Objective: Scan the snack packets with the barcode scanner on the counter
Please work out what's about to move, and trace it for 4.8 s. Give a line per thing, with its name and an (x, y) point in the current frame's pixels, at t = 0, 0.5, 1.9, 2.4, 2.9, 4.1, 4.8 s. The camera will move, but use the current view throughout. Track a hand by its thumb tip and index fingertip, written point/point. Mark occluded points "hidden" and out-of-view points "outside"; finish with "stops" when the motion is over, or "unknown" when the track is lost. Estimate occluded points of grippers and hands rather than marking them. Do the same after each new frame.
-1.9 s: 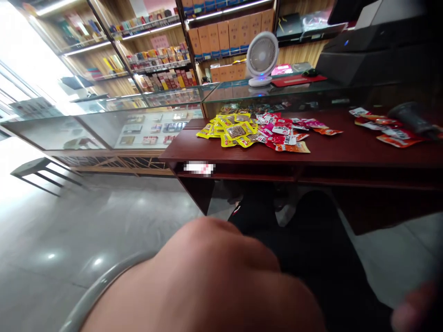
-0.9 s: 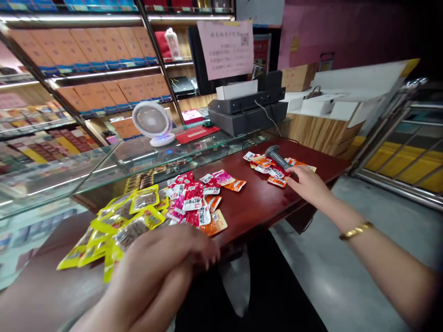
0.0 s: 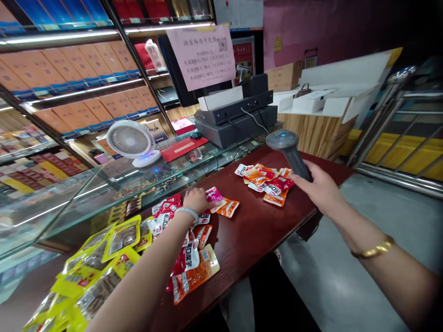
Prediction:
gray barcode scanner: (291, 153) (283, 220) (276, 220) (270, 227) (258, 227) (255, 223) (252, 222)
pink snack packet: (214, 196) (220, 187) (275, 168) stops
small orange snack packet: (228, 207) (228, 207) (228, 207) (226, 208) (232, 201) (254, 172) (254, 172)
red and white snack packet: hidden hidden hidden hidden hidden (205, 205) (221, 198)
left hand: (219, 203)/(204, 196) (216, 186)/(212, 182) (244, 177)/(240, 172) (225, 199)/(220, 195) (224, 188)/(227, 194) (207, 198)/(201, 193) (215, 202)/(208, 194)
right hand: (291, 175)/(292, 165) (284, 229)/(277, 226) (269, 234)/(271, 227) (264, 243)/(266, 235) (253, 246)/(252, 234) (252, 242)/(253, 234) (247, 241)/(249, 235)

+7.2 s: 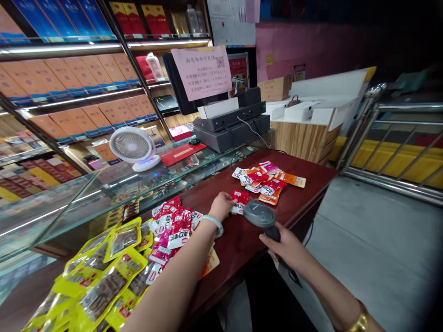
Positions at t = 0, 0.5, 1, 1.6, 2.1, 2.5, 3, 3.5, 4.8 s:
gray barcode scanner: (265, 221) (258, 223) (226, 234) (227, 229) (251, 222) (259, 219) (238, 232) (222, 238) (254, 220)
red and white snack packet: (239, 202) (250, 198) (250, 198) (250, 198) (250, 198) hidden hidden hidden hidden
red and white snack packet: hidden (179, 231) (177, 227) (196, 225) (223, 208) (243, 196) (246, 201) stops
pink snack packet: hidden hidden hidden hidden (164, 253) (164, 253) (170, 242) (177, 237) (238, 194)
left hand: (239, 200)/(232, 197) (236, 203)/(235, 195) (187, 232)/(169, 234) (202, 231)/(189, 223) unknown
right hand: (260, 234)/(262, 232) (254, 239)/(256, 235) (224, 254)/(224, 242) (223, 250)/(224, 240) (245, 238)/(246, 233) (254, 235)/(257, 235) (234, 251)/(238, 245) (218, 260)/(224, 254) (249, 235)/(253, 234)

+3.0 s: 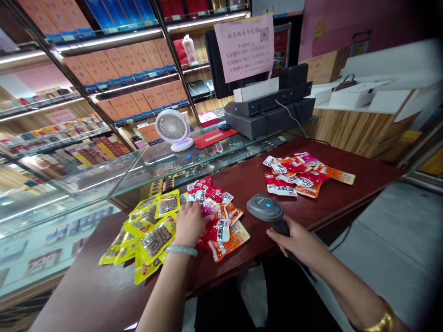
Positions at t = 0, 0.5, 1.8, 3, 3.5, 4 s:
gray barcode scanner: (271, 214) (255, 217) (289, 206) (264, 207) (286, 200) (303, 198)
pink snack packet: (207, 211) (213, 208) (271, 180) stops
red and white snack packet: hidden hidden hidden (236, 188) (259, 185) (287, 176)
left hand: (211, 214)/(202, 206) (212, 218)/(205, 207) (257, 185)/(256, 176) (229, 187)/(231, 185) (253, 179)/(255, 177) (257, 176)/(249, 171)
right hand: (267, 230)/(269, 226) (252, 234)/(256, 231) (283, 219)/(286, 220) (261, 223)/(261, 216) (281, 213)/(281, 208) (297, 209)/(298, 207)

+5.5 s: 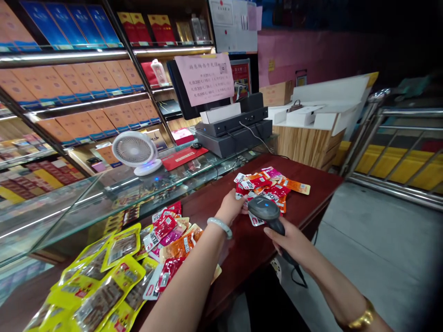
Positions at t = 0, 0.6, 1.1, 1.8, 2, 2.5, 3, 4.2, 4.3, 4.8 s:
gray barcode scanner: (269, 215) (250, 232) (242, 241) (238, 242) (239, 238) (251, 232) (261, 215) (261, 231) (261, 232) (231, 255)
small red snack packet: (242, 192) (238, 200) (238, 200) (238, 200) (238, 200) (238, 200) hidden hidden hidden hidden
small orange snack packet: hidden (198, 235) (200, 238) (210, 216) (215, 216) (226, 203) (224, 189) stops
left hand: (249, 196)/(246, 194) (202, 237)/(199, 224) (196, 246)/(194, 228) (204, 215)/(204, 211) (211, 211)/(210, 210) (223, 199)/(222, 198) (234, 199)/(235, 187) (244, 213)/(248, 203) (224, 219)/(228, 211) (188, 254)/(180, 242)
right hand: (263, 227)/(265, 225) (247, 247)/(249, 243) (239, 262)/(240, 251) (236, 261)/(238, 250) (237, 257)/(238, 246) (247, 249)/(248, 241) (259, 230)/(260, 228) unknown

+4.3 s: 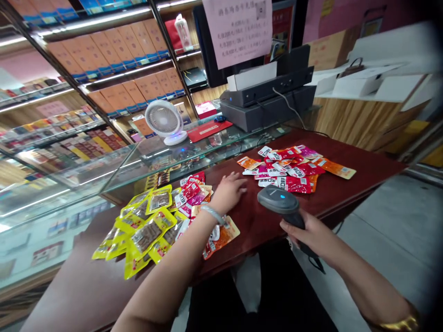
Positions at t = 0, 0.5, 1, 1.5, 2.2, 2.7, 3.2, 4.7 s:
gray barcode scanner: (284, 207) (250, 221) (248, 211) (262, 204) (258, 224) (255, 219) stops
small orange snack packet: (210, 212) (210, 212) (222, 187) (241, 171) (258, 166) (258, 166) (258, 166) hidden
large orange snack packet: (223, 236) (223, 236) (223, 236) (223, 236) (223, 236) (223, 236) (228, 215) (264, 166)
left hand: (246, 190)/(250, 183) (210, 214)/(204, 203) (223, 183)/(225, 182) (242, 172)/(243, 168) (230, 234)/(222, 220) (227, 198)/(226, 194) (231, 197)/(228, 198) (206, 216)/(198, 209)
right hand: (280, 222)/(281, 219) (247, 238)/(248, 229) (246, 227)/(247, 220) (259, 218)/(260, 211) (255, 241)/(253, 227) (253, 236)/(252, 225) stops

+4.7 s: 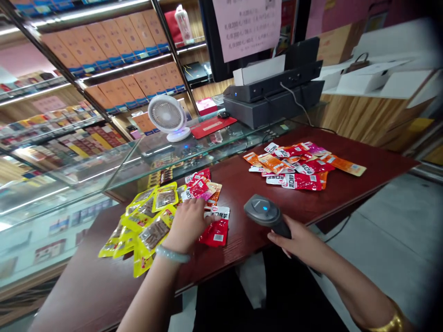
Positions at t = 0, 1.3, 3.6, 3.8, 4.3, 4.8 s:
gray barcode scanner: (269, 216) (271, 226) (266, 233) (273, 226) (288, 219) (274, 213)
large red and white snack packet: (217, 227) (248, 189) (280, 166) stops
large red and white snack packet: hidden (199, 228) (228, 220) (238, 203) (266, 173) (266, 173)
left hand: (214, 213)/(206, 206) (241, 190)/(239, 191) (221, 225)/(217, 221) (232, 205)/(229, 205) (261, 179)/(258, 173) (225, 181)/(223, 173)
right hand: (268, 233)/(266, 223) (273, 244)/(265, 226) (265, 252)/(259, 232) (274, 243)/(267, 222) (287, 235)/(281, 222) (271, 230)/(268, 218)

